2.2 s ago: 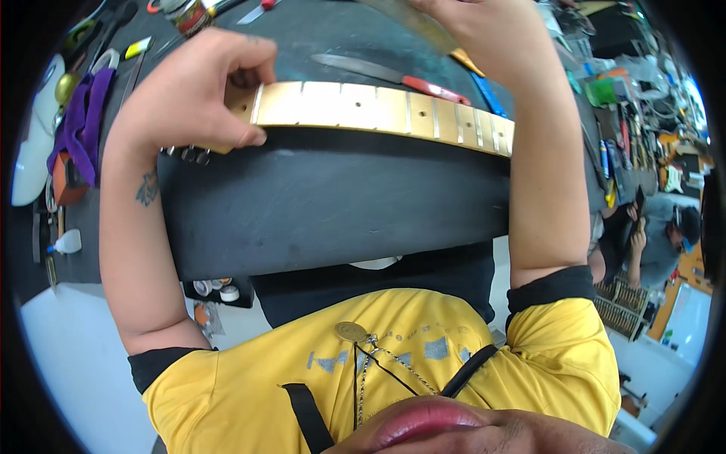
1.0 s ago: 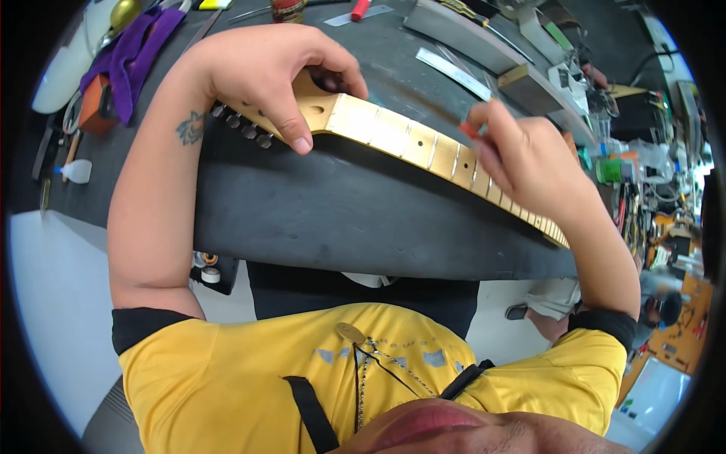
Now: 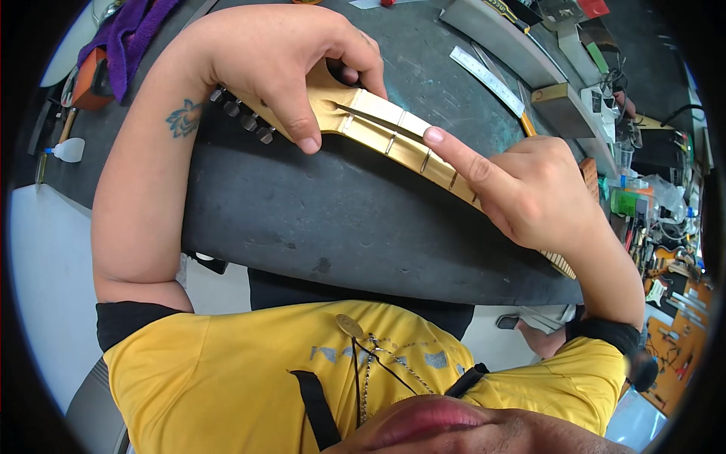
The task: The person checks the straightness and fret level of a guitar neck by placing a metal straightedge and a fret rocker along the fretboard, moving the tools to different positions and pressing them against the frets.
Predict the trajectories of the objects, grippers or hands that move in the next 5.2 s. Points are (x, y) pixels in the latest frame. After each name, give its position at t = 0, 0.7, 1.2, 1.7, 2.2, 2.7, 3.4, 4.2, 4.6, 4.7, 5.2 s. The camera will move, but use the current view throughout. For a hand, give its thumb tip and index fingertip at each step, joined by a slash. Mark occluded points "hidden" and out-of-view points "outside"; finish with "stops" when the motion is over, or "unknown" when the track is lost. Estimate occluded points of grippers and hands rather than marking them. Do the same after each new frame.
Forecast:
maple guitar neck: (411, 145) (408, 145) (405, 145) (409, 149) (407, 142) (405, 152) (406, 142) (401, 150) (417, 150) (426, 152) (441, 149)
red-handled nut file: (413, 136) (418, 139) (368, 115) (386, 124) (405, 134) (368, 115) (407, 135) (363, 114) (404, 110) (483, 119) (475, 107)
right hand: (488, 186)/(428, 130) (485, 187)/(427, 132) (465, 176)/(395, 119) (474, 183)/(407, 124) (474, 185)/(411, 126) (465, 175)/(396, 120) (472, 185)/(413, 129) (458, 176)/(388, 123) (478, 168)/(435, 113) (502, 154)/(489, 117) (513, 93)/(510, 77)

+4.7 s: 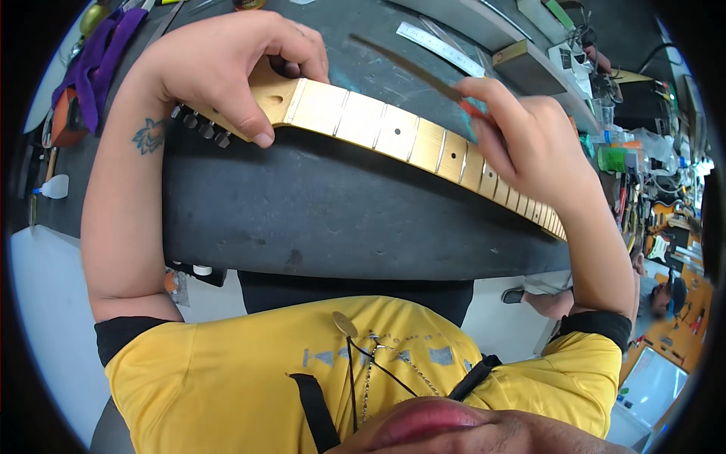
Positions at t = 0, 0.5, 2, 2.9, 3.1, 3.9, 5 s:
maple guitar neck: (386, 129) (400, 123) (380, 115) (378, 115) (375, 113) (378, 111) (372, 112)
short steel ruler: (441, 48) (447, 42) (364, 73) (359, 74) (352, 73) (373, 66) (344, 70)
left hand: (257, 147)/(309, 97) (284, 116)/(299, 75) (252, 121)/(296, 68) (264, 122)/(291, 64) (263, 124)/(291, 63) (269, 121)/(300, 65) (253, 129)/(291, 63)
right hand: (466, 118)/(444, 83) (473, 59)/(467, 43) (418, 84)/(392, 64) (428, 92)/(398, 65) (427, 94)/(392, 67) (467, 82)/(443, 28) (417, 93)/(393, 45)

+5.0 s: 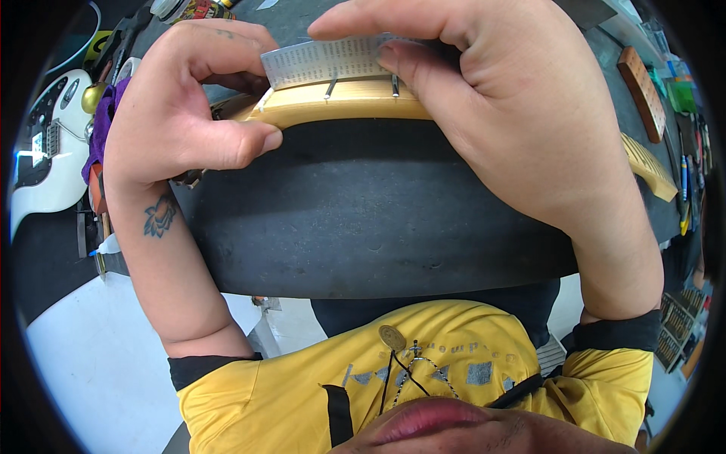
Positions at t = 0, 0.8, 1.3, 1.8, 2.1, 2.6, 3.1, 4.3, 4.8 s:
maple guitar neck: (388, 98) (390, 99) (385, 98) (385, 103) (383, 103) (482, 142) (484, 122) (389, 116) (382, 116)
blue-handled nut file: hidden hidden hidden hidden hidden (606, 90) (559, 74) (370, 119) (378, 121)
short steel ruler: (337, 60) (344, 60) (335, 60) (334, 68) (338, 69) (397, 36) stops
left hand: (258, 158)/(271, 78) (259, 147)/(270, 74) (255, 148)/(260, 67) (254, 149)/(258, 69) (268, 148)/(272, 79) (278, 185)/(285, 123) (296, 149)/(307, 92) (305, 158)/(326, 104) (304, 159)/(324, 101)
right hand: (399, 63)/(337, 14) (392, 71)/(329, 16) (383, 77)/(324, 18) stops

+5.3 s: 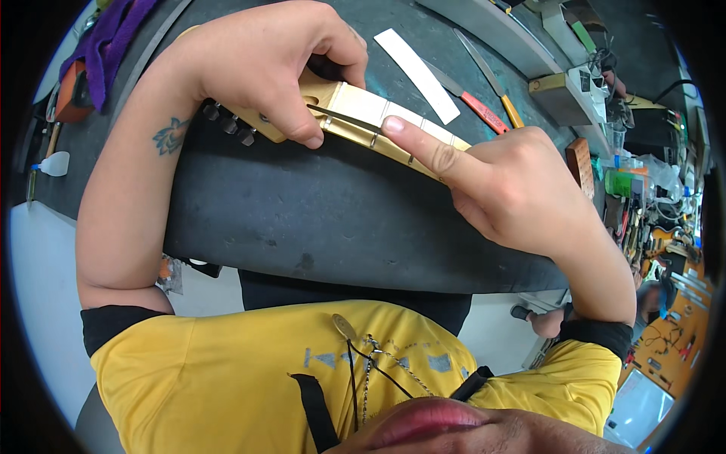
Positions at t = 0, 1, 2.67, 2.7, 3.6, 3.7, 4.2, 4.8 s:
maple guitar neck: (383, 127) (377, 125) (380, 133) (380, 127) (375, 129) (385, 131) (402, 138) (411, 126)
blue-handled nut file: (374, 129) (371, 126) (357, 123) (369, 128) (334, 115) (402, 104) hidden hidden
short steel ruler: (420, 74) (420, 74) (420, 74) (420, 74) (420, 74) (420, 74) (420, 74) (440, 34)
left hand: (307, 140)/(341, 101) (312, 149)/(344, 112) (307, 150)/(343, 111) (309, 149)/(345, 109) (303, 145)/(337, 106) (308, 139)/(347, 106) (309, 135)/(350, 94) (318, 126)/(350, 85)
right hand: (476, 185)/(398, 128) (468, 183)/(386, 123) (466, 180)/(386, 129) (472, 185)/(393, 133) (454, 169)/(361, 113) (487, 165)/(432, 95) (474, 101)/(478, 81) (463, 66)/(458, 55)

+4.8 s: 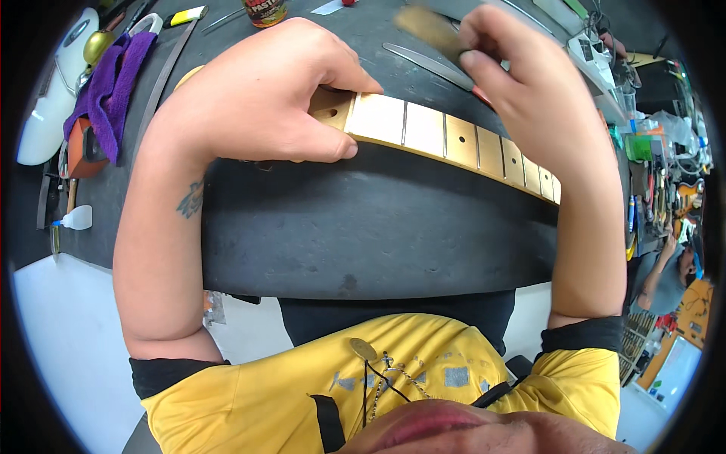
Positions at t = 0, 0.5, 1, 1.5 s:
maple guitar neck: (429, 133) (433, 128) (430, 125) (430, 117)
short steel ruler: (437, 34) (421, 86) stops
left hand: (336, 149)/(360, 102) (338, 138)/(352, 95) (334, 132)/(354, 84) (349, 126)/(363, 101)
right hand: (467, 62)/(460, 51) (463, 94)/(443, 75) (460, 108)/(441, 86) (454, 99)/(435, 78)

